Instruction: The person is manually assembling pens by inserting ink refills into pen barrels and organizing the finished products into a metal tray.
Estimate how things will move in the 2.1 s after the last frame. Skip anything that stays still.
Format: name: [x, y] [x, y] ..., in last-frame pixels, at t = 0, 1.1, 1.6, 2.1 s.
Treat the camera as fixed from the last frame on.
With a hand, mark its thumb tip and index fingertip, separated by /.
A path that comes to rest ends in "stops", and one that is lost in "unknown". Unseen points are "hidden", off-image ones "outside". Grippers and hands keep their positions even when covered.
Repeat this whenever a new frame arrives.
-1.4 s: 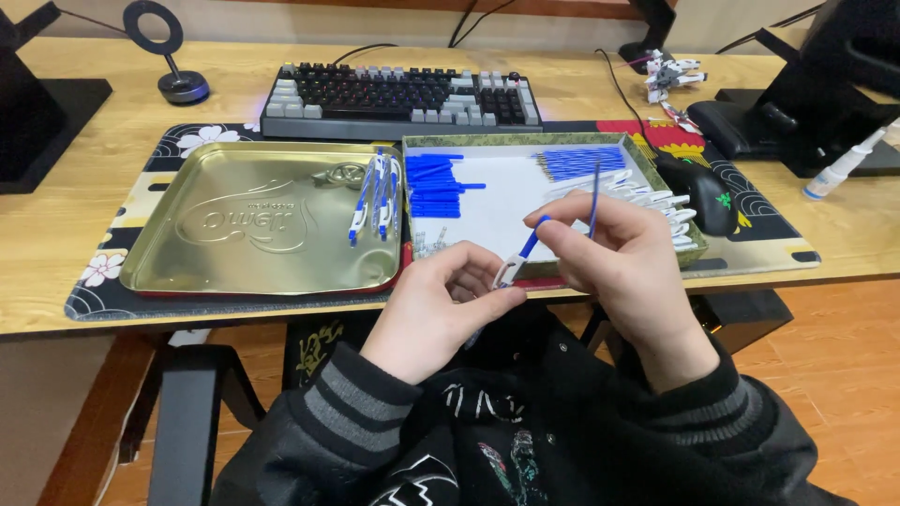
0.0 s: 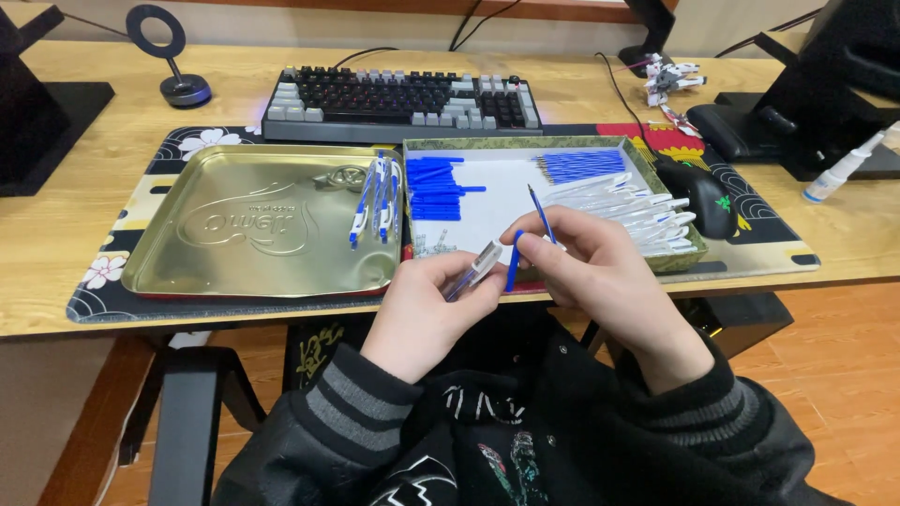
blue plastic pen plunger: [513, 261] [503, 248] [508, 242] [510, 240]
thin blue ink refill: [546, 225] [524, 239] [533, 233] [537, 231]
left hand: [502, 274]/[491, 303] [480, 273]/[492, 263] [487, 261]/[498, 245] [486, 262]/[494, 242]
right hand: [521, 238]/[509, 247] [500, 254]/[494, 243] [506, 246]/[503, 239] [507, 245]/[502, 239]

